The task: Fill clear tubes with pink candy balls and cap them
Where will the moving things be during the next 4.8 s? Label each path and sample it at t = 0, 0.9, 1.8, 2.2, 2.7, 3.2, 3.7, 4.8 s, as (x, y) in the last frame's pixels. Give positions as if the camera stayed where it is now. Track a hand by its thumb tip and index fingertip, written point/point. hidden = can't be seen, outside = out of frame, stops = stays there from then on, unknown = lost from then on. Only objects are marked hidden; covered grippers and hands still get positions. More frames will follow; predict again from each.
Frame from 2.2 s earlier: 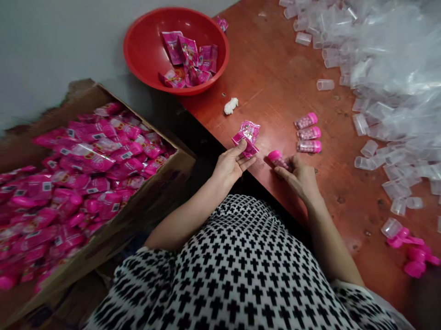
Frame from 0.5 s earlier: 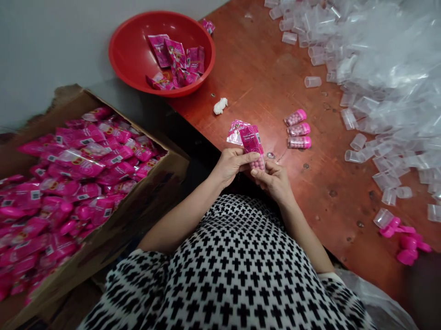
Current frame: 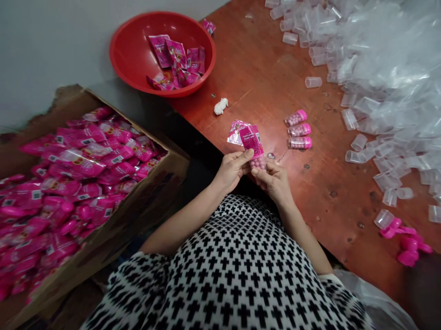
pink-capped candy tube: (257, 159) (249, 161) (245, 160) hidden hidden hidden hidden hidden
pink-capped candy tube: (296, 117) (296, 117) (296, 117) (296, 117) (296, 117) (296, 117) (298, 116) (247, 155)
pink printed wrapper sleeve: (252, 141) (242, 148) (240, 153) hidden hidden hidden hidden hidden
pink printed wrapper sleeve: hidden hidden hidden (237, 132) (242, 132) (245, 141) (245, 152) (241, 139)
left hand: (255, 149)/(257, 158) (255, 156)/(250, 166) (254, 164)/(249, 173) (202, 134)/(203, 119) (240, 134)/(243, 131) unknown
right hand: (252, 170)/(256, 175) (245, 173)/(250, 179) (251, 164)/(252, 169) (255, 160)/(255, 165) (254, 146)/(256, 152) (248, 138)/(253, 129) (293, 112)/(304, 120) (248, 160)/(253, 157)

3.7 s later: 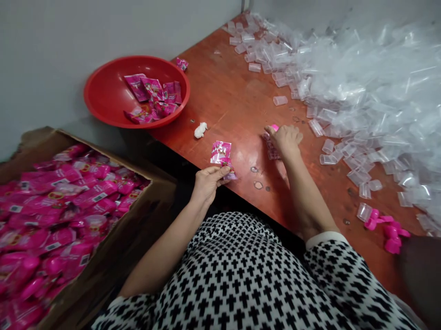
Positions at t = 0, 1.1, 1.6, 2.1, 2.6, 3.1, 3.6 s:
pink-capped candy tube: (271, 130) (229, 175) (233, 171) (234, 173) (228, 175) (230, 185) (224, 176)
pink printed wrapper sleeve: (227, 171) (220, 162) (223, 155) (225, 154) (221, 156) (232, 166) (212, 155)
left hand: (231, 166)/(228, 170) (220, 155)/(222, 162) (232, 161)/(231, 168) (236, 162)/(235, 172) (233, 166)/(232, 177) (237, 175)/(237, 183) (222, 159)/(226, 167)
right hand: (267, 127)/(279, 133) (230, 179)/(236, 175) (234, 175)/(239, 175) (237, 173)/(240, 176) (234, 174)/(237, 175) (238, 153)/(243, 151) (227, 185)/(234, 174)

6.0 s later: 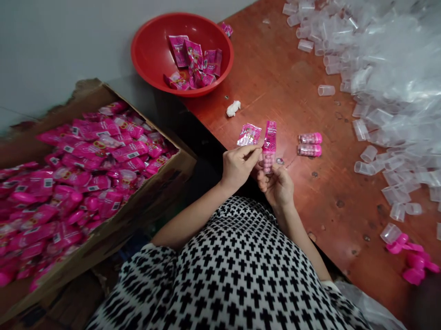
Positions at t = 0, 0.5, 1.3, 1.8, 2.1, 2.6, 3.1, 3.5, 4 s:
pink-capped candy tube: (269, 159) (269, 160) (263, 159) (263, 157) (258, 159) (257, 158) (240, 152) hidden hidden
pink printed wrapper sleeve: (270, 137) (270, 136) (263, 137) (259, 142) (253, 142) (254, 145) (234, 146) hidden hidden
left hand: (261, 150)/(263, 151) (259, 149)/(260, 153) (257, 147)/(259, 159) (267, 153)/(262, 163) (264, 150)/(258, 162) (264, 154)/(259, 164) (241, 154)/(242, 155) (235, 132)/(229, 119) (241, 109)/(236, 105)
right hand: (272, 165)/(265, 169) (271, 166)/(265, 170) (267, 164)/(260, 170) (265, 165)/(258, 168) (263, 167)/(255, 170) (265, 166)/(258, 167) (258, 161)/(256, 163) (264, 160)/(261, 165) (261, 163)/(258, 167)

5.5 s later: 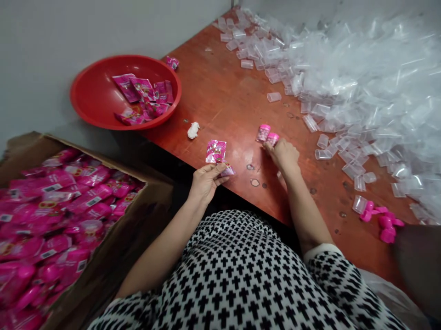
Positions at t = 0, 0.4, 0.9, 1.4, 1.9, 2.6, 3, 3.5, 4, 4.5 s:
pink-capped candy tube: (271, 141) (243, 164) (226, 174) (229, 171) (230, 170) (229, 171) (230, 174) (228, 171) (224, 171) (220, 175)
pink printed wrapper sleeve: (225, 169) (213, 160) (218, 155) (219, 151) (222, 152) (222, 155) (224, 160) (223, 158) (219, 161) (216, 164)
left hand: (225, 163)/(223, 168) (212, 157)/(212, 161) (219, 155)/(222, 160) (230, 160)/(229, 166) (234, 161)/(232, 168) (231, 162)/(231, 171) (237, 169)/(236, 174) (224, 165)/(231, 174) (227, 167)/(229, 175) (224, 168)/(226, 174)
right hand: (265, 143)/(278, 144) (244, 168)/(249, 166) (228, 181)/(234, 178) (230, 178)/(235, 176) (232, 175)/(235, 176) (231, 177)/(236, 177) (230, 180)/(236, 179) (230, 177)/(236, 173) (227, 181)/(238, 174) unknown

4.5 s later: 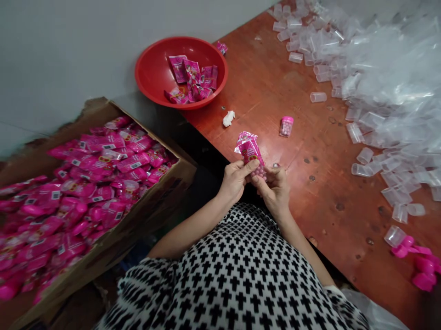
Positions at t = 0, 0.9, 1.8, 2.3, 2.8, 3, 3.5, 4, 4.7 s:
pink-capped candy tube: (286, 126) (286, 126) (286, 126) (286, 126) (286, 123) (281, 125) (251, 155) (253, 159) (258, 158)
pink printed wrapper sleeve: hidden hidden (248, 142) (250, 149) (239, 152) (229, 147) (230, 143) (244, 137) (253, 138)
left hand: (259, 160)/(258, 167) (257, 169)/(254, 179) (247, 144)/(249, 140) (249, 148)/(251, 150) (241, 147)/(238, 154) (230, 141)/(229, 149) (228, 138)/(228, 144) (247, 139)/(247, 146) (264, 149)/(258, 156)

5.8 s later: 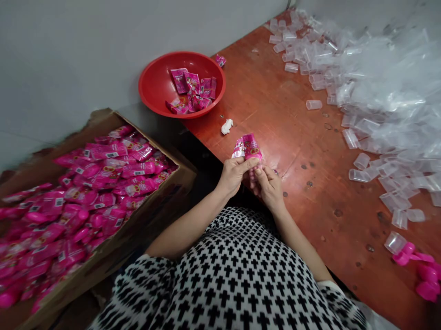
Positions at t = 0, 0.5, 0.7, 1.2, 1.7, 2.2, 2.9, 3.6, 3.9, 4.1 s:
pink-capped candy tube: (254, 168) (254, 166) (254, 167) (253, 168) (253, 176) (245, 182) (236, 174) (234, 178) stops
pink printed wrapper sleeve: (251, 148) (250, 148) (250, 149) (250, 149) (260, 165) (249, 167) (228, 151) (233, 161) (231, 165) (232, 170)
left hand: (260, 159)/(256, 168) (259, 160)/(255, 169) (256, 164)/(255, 175) (256, 161)/(254, 168) (258, 177)/(256, 179) (255, 175)/(254, 181) (237, 162)/(242, 165) (244, 178)/(244, 183) (236, 175)/(240, 180) (232, 178)/(238, 182)
right hand: (257, 169)/(252, 174) (255, 170)/(252, 177) (259, 169)/(254, 179) (255, 172)/(251, 178) (268, 157)/(268, 152) (252, 148)/(257, 155) (238, 183)/(241, 177) (241, 185)/(246, 182) (242, 183)/(248, 181) (242, 189)/(246, 184)

